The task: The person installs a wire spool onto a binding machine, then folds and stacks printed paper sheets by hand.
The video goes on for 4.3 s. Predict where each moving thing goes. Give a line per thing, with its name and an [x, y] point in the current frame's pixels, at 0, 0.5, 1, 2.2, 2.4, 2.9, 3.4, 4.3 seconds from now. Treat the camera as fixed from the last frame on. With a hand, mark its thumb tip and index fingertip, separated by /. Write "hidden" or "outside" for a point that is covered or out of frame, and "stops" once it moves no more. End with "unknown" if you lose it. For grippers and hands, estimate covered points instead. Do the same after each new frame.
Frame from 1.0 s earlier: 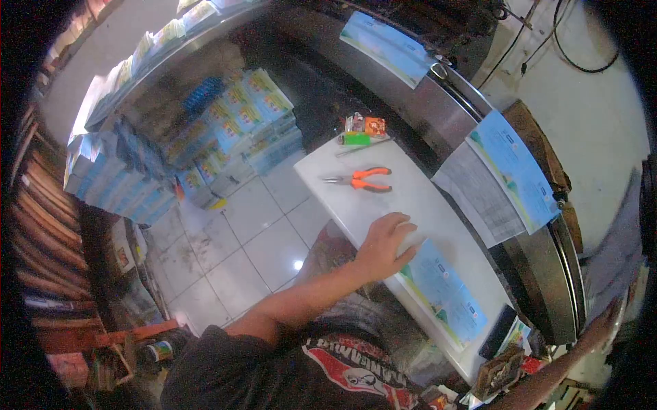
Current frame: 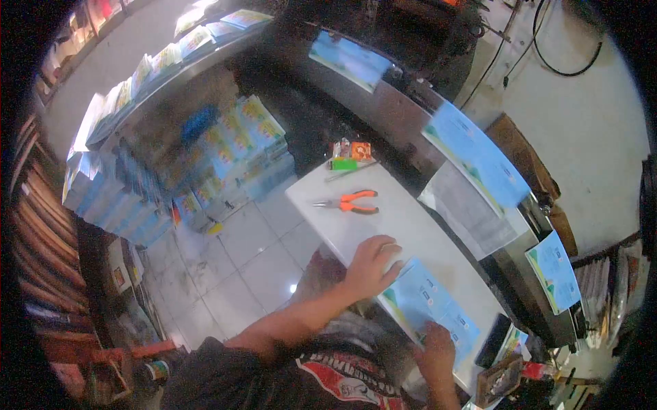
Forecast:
blue printed folded sheet: [435, 305] [573, 248] [552, 268] [496, 183] stops
blue printed folded sheet: [409, 304] [409, 304] [409, 304] [593, 246] [550, 270] [458, 157] stops
right hand: [411, 349]/[430, 323] [577, 291]/[584, 278] [529, 306]/[539, 292] [581, 283]/[588, 268] [540, 295]/[544, 281] [465, 280]/[476, 267] [470, 269]/[477, 267] [471, 270]/[478, 267]

